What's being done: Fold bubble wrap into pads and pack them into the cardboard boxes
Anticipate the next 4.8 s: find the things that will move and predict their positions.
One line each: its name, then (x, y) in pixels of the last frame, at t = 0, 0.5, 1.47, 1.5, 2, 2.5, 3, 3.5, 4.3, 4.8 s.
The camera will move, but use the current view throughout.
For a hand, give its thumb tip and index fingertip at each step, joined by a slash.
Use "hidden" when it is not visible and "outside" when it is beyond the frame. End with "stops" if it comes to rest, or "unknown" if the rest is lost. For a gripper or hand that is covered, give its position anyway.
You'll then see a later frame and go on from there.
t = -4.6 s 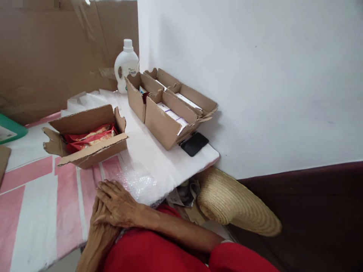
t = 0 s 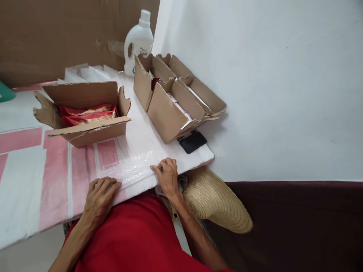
clear bubble wrap sheet: (130, 168) (134, 167) (135, 167) (135, 167) (128, 173) (132, 177) (134, 178) (133, 182) (134, 170) (136, 171)
left hand: (113, 189)/(120, 184) (121, 188)/(127, 180) (115, 186)/(123, 180) (115, 187)/(123, 181) (122, 197)/(127, 195) (122, 204)/(129, 188) (120, 193)/(130, 184) (117, 193)/(128, 191) (125, 191)/(131, 184) (124, 183)/(130, 177)
right hand: (152, 164)/(156, 171) (159, 164)/(161, 170) (152, 180)/(158, 161) (152, 179)/(157, 160) (140, 182)/(137, 165) (142, 194)/(135, 190) (147, 194)/(141, 187) (150, 193)/(140, 192) (143, 182)/(145, 173) (143, 182)/(142, 183)

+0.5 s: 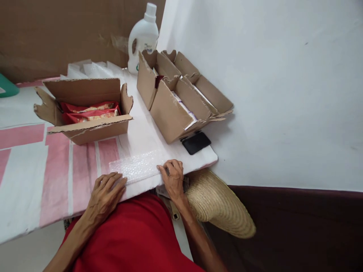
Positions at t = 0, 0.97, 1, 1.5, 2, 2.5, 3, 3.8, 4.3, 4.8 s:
clear bubble wrap sheet: (135, 167) (136, 167) (136, 166) (128, 172) (133, 177) (135, 178) (133, 182) (135, 170) (136, 171) (142, 169)
left hand: (121, 187)/(127, 180) (115, 185)/(123, 180) (115, 186)/(123, 180) (122, 197)/(127, 195) (122, 204)/(129, 188) (120, 193)/(130, 184) (117, 192)/(128, 191) (125, 191)/(131, 184) (125, 183)/(130, 177) (137, 186)/(141, 169)
right hand: (161, 164)/(162, 170) (153, 180)/(159, 161) (152, 180)/(158, 161) (141, 182)/(138, 164) (142, 194)/(135, 190) (147, 195)/(141, 187) (150, 194)/(140, 193) (143, 182)/(146, 173) (143, 182)/(142, 183) (147, 170)/(147, 162)

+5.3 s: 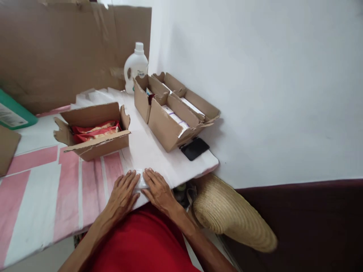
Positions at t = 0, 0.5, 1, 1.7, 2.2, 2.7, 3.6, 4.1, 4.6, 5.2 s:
clear bubble wrap sheet: (141, 179) (117, 130) (82, 134) (88, 128) (112, 123) (98, 135) outside hidden hidden hidden
cardboard box with red snack packets: (95, 132) (95, 132) (95, 132) (95, 132) (118, 130) (106, 142) outside outside outside outside
cardboard box with blue snack packet: (148, 97) (148, 97) (148, 97) (148, 97) (148, 97) (148, 97) (148, 97) (148, 97) (145, 101) (127, 111)
left hand: (136, 193)/(140, 177) (108, 175)/(109, 163) (96, 183)/(99, 175) (67, 170)/(66, 163) (96, 156)/(90, 145) (92, 173)/(79, 161) outside unknown
right hand: (144, 188)/(142, 174) (134, 141)/(129, 141) (90, 138)/(94, 137) (120, 111)/(121, 113) (137, 135)/(135, 130) (129, 147)/(130, 140) unknown

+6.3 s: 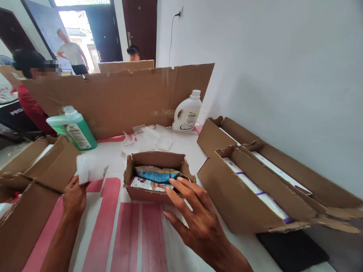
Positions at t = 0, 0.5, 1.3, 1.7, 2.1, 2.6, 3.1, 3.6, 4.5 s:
clear bubble wrap sheet: (104, 165) outside outside outside outside outside outside outside (155, 262)
right hand: (168, 209)/(162, 190) outside/(108, 270) (151, 268)/outside (165, 266)/outside (194, 260)/outside outside outside (202, 261)/(199, 265) outside/(104, 229)

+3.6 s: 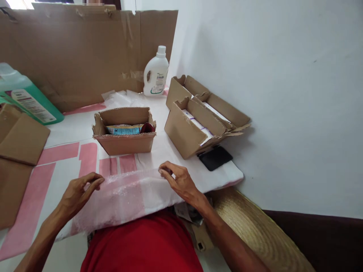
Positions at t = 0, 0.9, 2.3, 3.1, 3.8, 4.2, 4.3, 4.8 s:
clear bubble wrap sheet: (126, 198) (134, 187) (128, 190) (128, 188) (130, 184) (130, 183) (130, 182) (130, 186)
right hand: (161, 171)/(160, 174) (77, 208)/(87, 176) (168, 211)/(159, 184) (171, 187)/(173, 192) (170, 182)/(172, 186) (171, 181)/(172, 180) (171, 181)/(172, 181) (171, 181)/(170, 177)

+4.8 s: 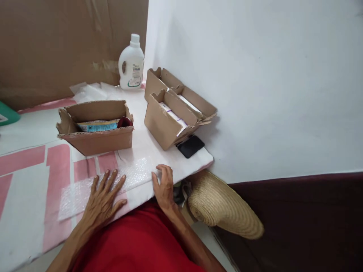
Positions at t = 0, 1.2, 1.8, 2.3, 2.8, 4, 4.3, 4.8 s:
clear bubble wrap sheet: (111, 185) (110, 188) (112, 189) (116, 187) (117, 183) (115, 187) (117, 184) (115, 191)
left hand: (122, 197)/(124, 178) (123, 198)/(124, 178) (123, 198)/(123, 177) (118, 208)/(117, 185) (110, 221)/(111, 198) (140, 183)/(145, 168) (140, 184)/(144, 168) (92, 204)/(82, 193)
right hand: (152, 173)/(151, 170) (145, 168)/(146, 168) (144, 169)/(148, 170) (146, 160)/(149, 162) (147, 155)/(146, 154) (140, 177)/(139, 162) (143, 174)/(141, 162) (140, 172)/(137, 167)

